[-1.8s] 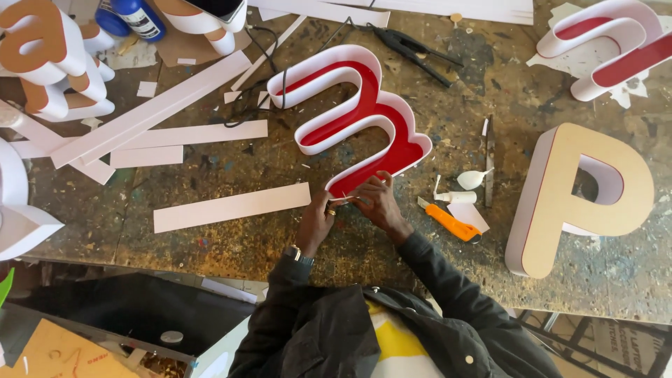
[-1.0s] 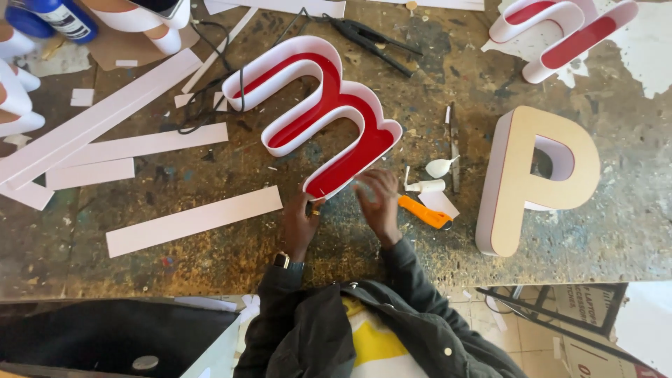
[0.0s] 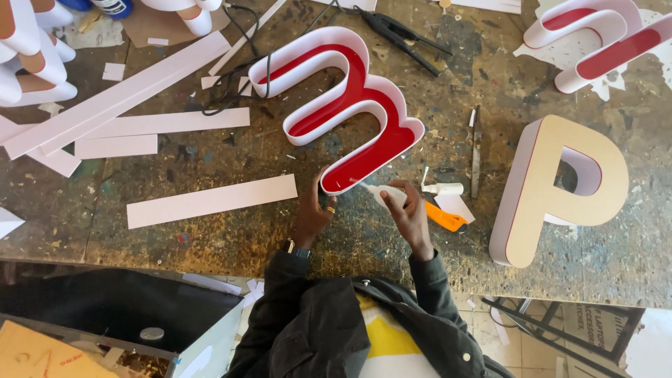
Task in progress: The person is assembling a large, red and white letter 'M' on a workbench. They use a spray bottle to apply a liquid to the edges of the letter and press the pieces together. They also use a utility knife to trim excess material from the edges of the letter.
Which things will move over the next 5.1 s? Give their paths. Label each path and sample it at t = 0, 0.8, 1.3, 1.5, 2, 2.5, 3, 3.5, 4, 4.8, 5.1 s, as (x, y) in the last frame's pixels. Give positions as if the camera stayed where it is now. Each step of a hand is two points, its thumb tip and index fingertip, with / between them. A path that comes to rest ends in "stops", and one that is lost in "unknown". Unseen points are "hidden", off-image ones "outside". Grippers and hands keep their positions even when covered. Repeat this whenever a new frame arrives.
large red and white letter m with tan face: (342, 102) (342, 103) (341, 104) (340, 104) (341, 102) (342, 103) (344, 102) (344, 105) (347, 105) (356, 112) (356, 105)
white bulb-shaped glue squeeze bottle: (391, 195) (378, 198) (377, 198) (376, 199) (391, 189) (449, 160) stops
small white spray bottle with long nozzle: (448, 188) (448, 188) (448, 188) (448, 188) (448, 188) (448, 188) (435, 179) (371, 185) (378, 191) (451, 223) (429, 229)
left hand: (335, 198)/(326, 168) (328, 205)/(327, 169) (326, 208)/(326, 169) (326, 207)/(326, 169) (327, 207)/(327, 170) (327, 204)/(326, 168) (332, 202)/(326, 167) (344, 195)/(326, 166) (330, 213)/(316, 165) (354, 155)/(352, 147) (339, 139)/(346, 131)
right hand: (379, 192)/(384, 188) (369, 194)/(375, 192) (366, 195)/(374, 193) (363, 196)/(371, 194) (387, 184)/(391, 182) (451, 171)/(468, 158) (434, 183)/(424, 188) (356, 173)/(367, 193) (364, 184)/(370, 200) (429, 216)/(440, 220) (414, 231)/(423, 223)

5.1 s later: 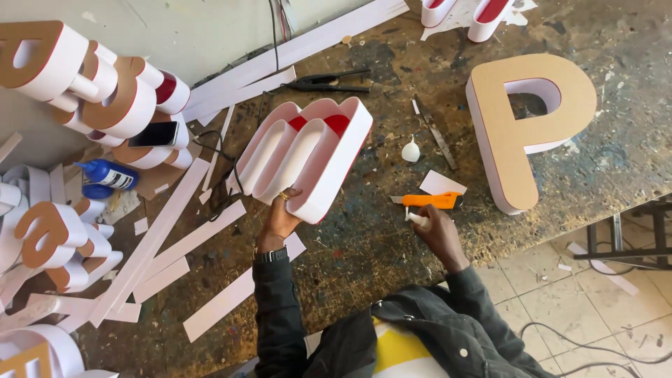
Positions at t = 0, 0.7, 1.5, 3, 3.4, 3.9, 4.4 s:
large red and white letter m with tan face: (301, 155) (297, 154) (300, 152) (311, 199) (319, 205) (321, 209) (321, 210)
small white spray bottle with long nozzle: (418, 218) (405, 234) (415, 236) stops
left hand: (301, 188)/(308, 178) (289, 186)/(303, 176) (261, 223)/(284, 194) (288, 256)/(273, 251) (284, 256)/(275, 255) (276, 252)/(278, 255) (282, 256)/(281, 257)
right hand: (414, 227)/(419, 216) (398, 220)/(412, 215) (363, 191)/(380, 179) (393, 176)/(388, 174) (400, 180)/(394, 185) (392, 176)/(384, 180) (394, 178)/(386, 182)

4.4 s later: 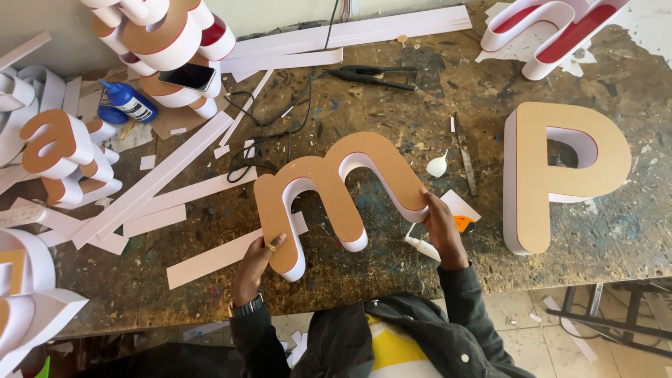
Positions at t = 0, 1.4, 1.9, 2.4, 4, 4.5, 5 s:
large red and white letter m with tan face: (338, 197) (574, 150) (551, 145) stops
left hand: (291, 230)/(286, 231) (496, 182)/(483, 159) (445, 209)/(450, 223) (402, 211)/(416, 206) (388, 252)/(389, 232) (382, 243)/(388, 234) (370, 241)/(387, 234)
right hand: (422, 187)/(409, 188) (664, 230)/(654, 234) (467, 244)/(411, 219) (433, 235)/(390, 218) unknown

